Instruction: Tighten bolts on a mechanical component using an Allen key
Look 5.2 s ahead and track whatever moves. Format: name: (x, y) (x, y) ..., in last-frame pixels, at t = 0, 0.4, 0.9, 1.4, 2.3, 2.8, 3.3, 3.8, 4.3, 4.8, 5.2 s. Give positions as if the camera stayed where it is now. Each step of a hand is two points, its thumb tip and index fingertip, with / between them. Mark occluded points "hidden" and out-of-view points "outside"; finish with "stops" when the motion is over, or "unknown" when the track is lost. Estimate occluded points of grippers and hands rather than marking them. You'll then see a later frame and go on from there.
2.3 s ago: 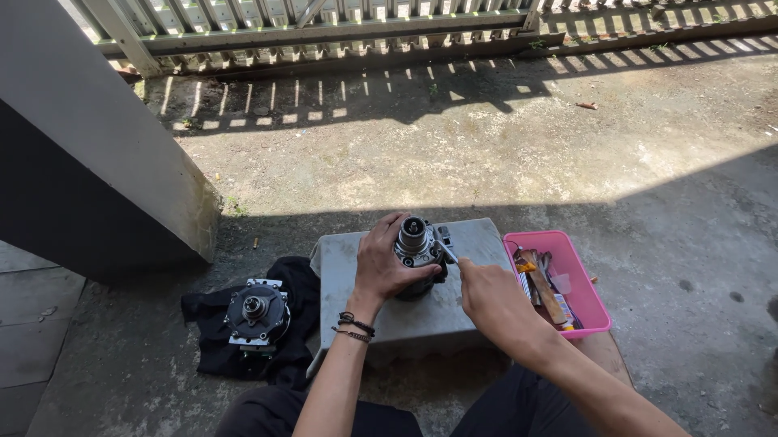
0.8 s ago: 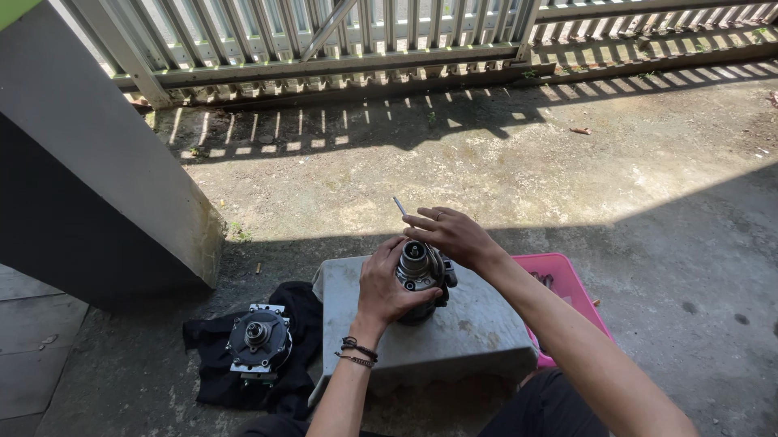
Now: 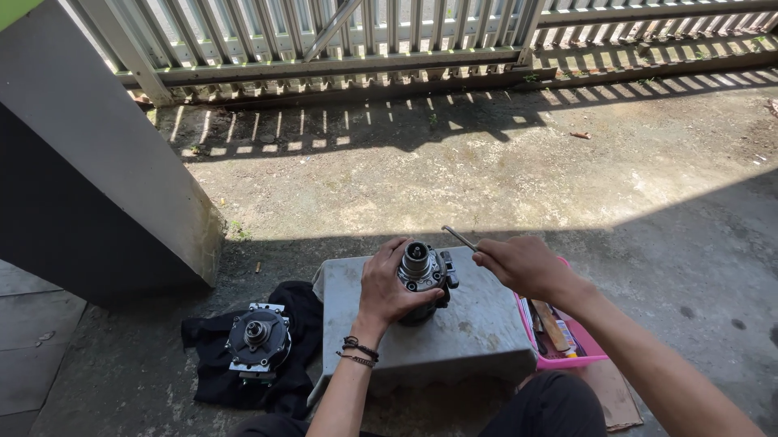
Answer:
silver L-shaped Allen key: (481, 254) (474, 297) (467, 313) (485, 267) (416, 225) (480, 238) (474, 297) (470, 312) (460, 316) (466, 315) (487, 266)
right hand: (477, 255)/(489, 261) (469, 288)/(478, 310) (457, 297)/(470, 320) (488, 269)/(485, 272) (411, 233)/(406, 222) (472, 240)/(491, 249) (467, 290)/(491, 313) (456, 302)/(471, 325) (445, 296)/(453, 315) (451, 300)/(460, 317) (476, 272)/(485, 273)

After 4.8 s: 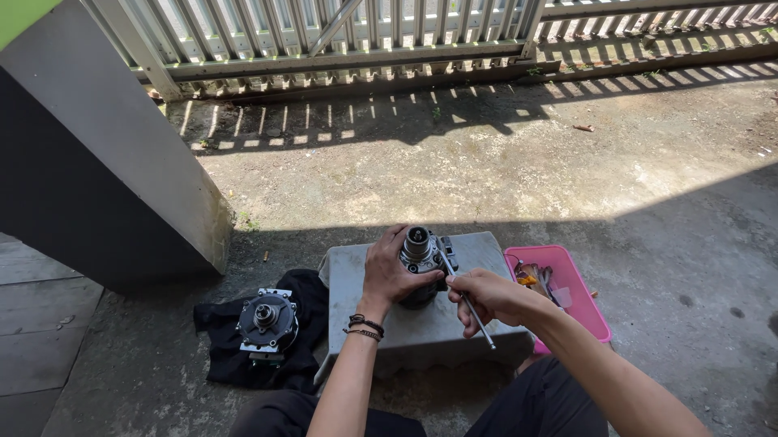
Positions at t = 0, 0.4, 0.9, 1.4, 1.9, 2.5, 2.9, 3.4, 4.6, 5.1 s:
silver L-shaped Allen key: (464, 296) (486, 251) (454, 223) (420, 210) (479, 237) (481, 278) (472, 292) (489, 246) (472, 225) (482, 277)
right hand: (450, 283)/(459, 298) (475, 257)/(484, 258) (456, 226)/(446, 213) (416, 214)/(406, 205) (476, 243)/(487, 247) (475, 275)/(498, 294) (462, 286)/(482, 303) (495, 249)/(488, 250) (470, 231)/(479, 233) (472, 275)/(500, 294)

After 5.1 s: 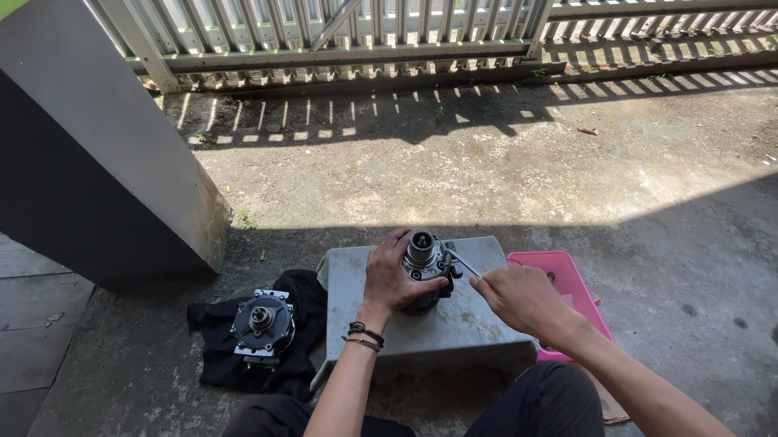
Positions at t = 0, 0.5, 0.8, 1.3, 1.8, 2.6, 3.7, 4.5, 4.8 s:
silver L-shaped Allen key: (485, 283) (477, 289) (474, 295) (478, 286) (421, 220) (450, 212) (476, 292) (481, 238) (433, 222)
right hand: (476, 281)/(504, 300) (468, 286)/(490, 311) (465, 291)/(483, 312) (487, 293)/(496, 306) (423, 225)/(403, 215) (440, 210)/(441, 206) (472, 290)/(492, 311) (486, 246)/(478, 225) (444, 226)/(416, 202)

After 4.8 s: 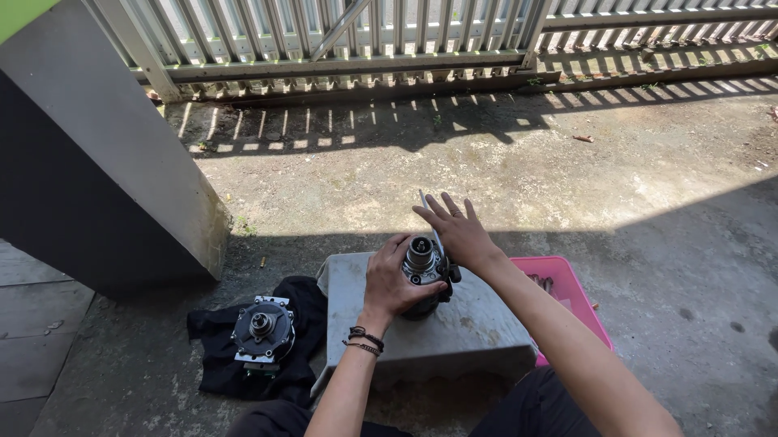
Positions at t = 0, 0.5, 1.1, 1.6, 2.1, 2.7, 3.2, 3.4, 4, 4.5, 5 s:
silver L-shaped Allen key: (433, 226) (418, 224) (473, 224) (481, 291) (476, 301) (491, 266) (418, 225) (418, 225) (466, 222) (487, 286) (481, 292)
right hand: (443, 230)/(415, 206) (424, 228)/(401, 213) (468, 230)/(483, 236) (476, 288)/(507, 315) (463, 299)/(491, 321) (502, 274)/(503, 276) (426, 232)/(398, 207) (426, 231)/(398, 209) (464, 231)/(470, 228) (483, 285)/(510, 309) (472, 289)/(497, 318)

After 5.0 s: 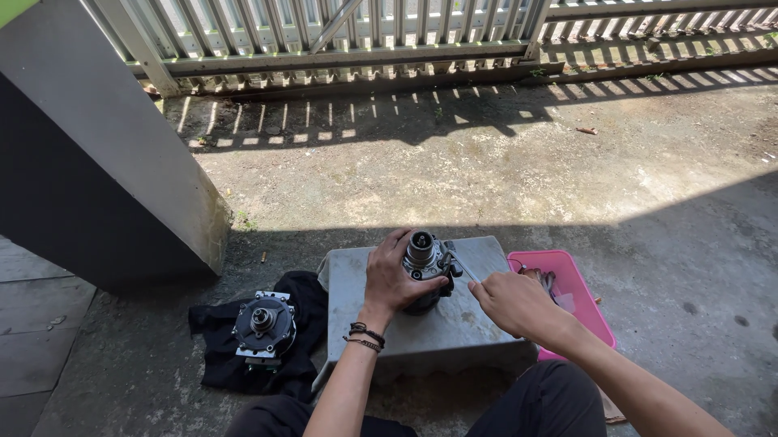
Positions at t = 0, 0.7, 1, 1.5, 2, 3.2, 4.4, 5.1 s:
silver L-shaped Allen key: (484, 288) (475, 297) (477, 300) (490, 245) (424, 221) (489, 279) (498, 269) (425, 221)
right hand: (475, 285)/(500, 315) (458, 295)/(481, 328) (467, 299)/(483, 327) (505, 250)/(499, 239) (426, 226)/(401, 202) (485, 278)/(515, 302) (508, 276)/(512, 280) (430, 225)/(402, 201)

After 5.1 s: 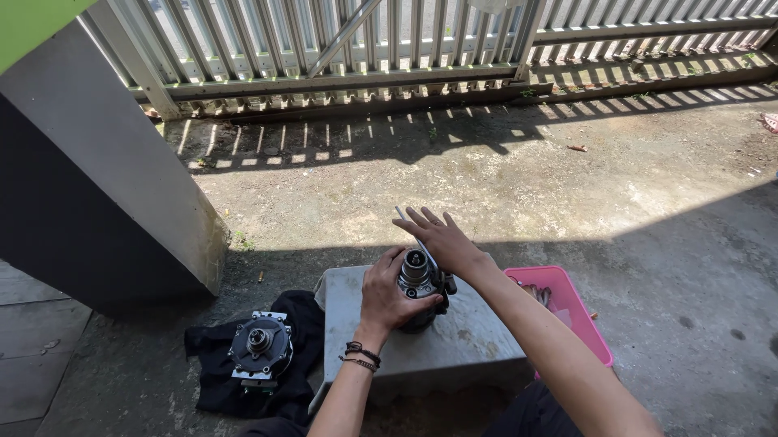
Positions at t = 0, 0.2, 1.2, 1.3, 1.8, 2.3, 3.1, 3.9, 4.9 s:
silver L-shaped Allen key: (418, 239) (414, 237) (487, 290) (486, 297) (480, 305) (473, 313) (437, 236) (446, 230) (486, 294)
right hand: (424, 243)/(395, 220) (420, 242)/(391, 221) (480, 292)/(514, 310) (479, 299)/(515, 317) (472, 305)/(506, 329) (463, 310)/(495, 337) (444, 235)/(425, 218) (429, 223)/(429, 216) (485, 302)/(504, 315)

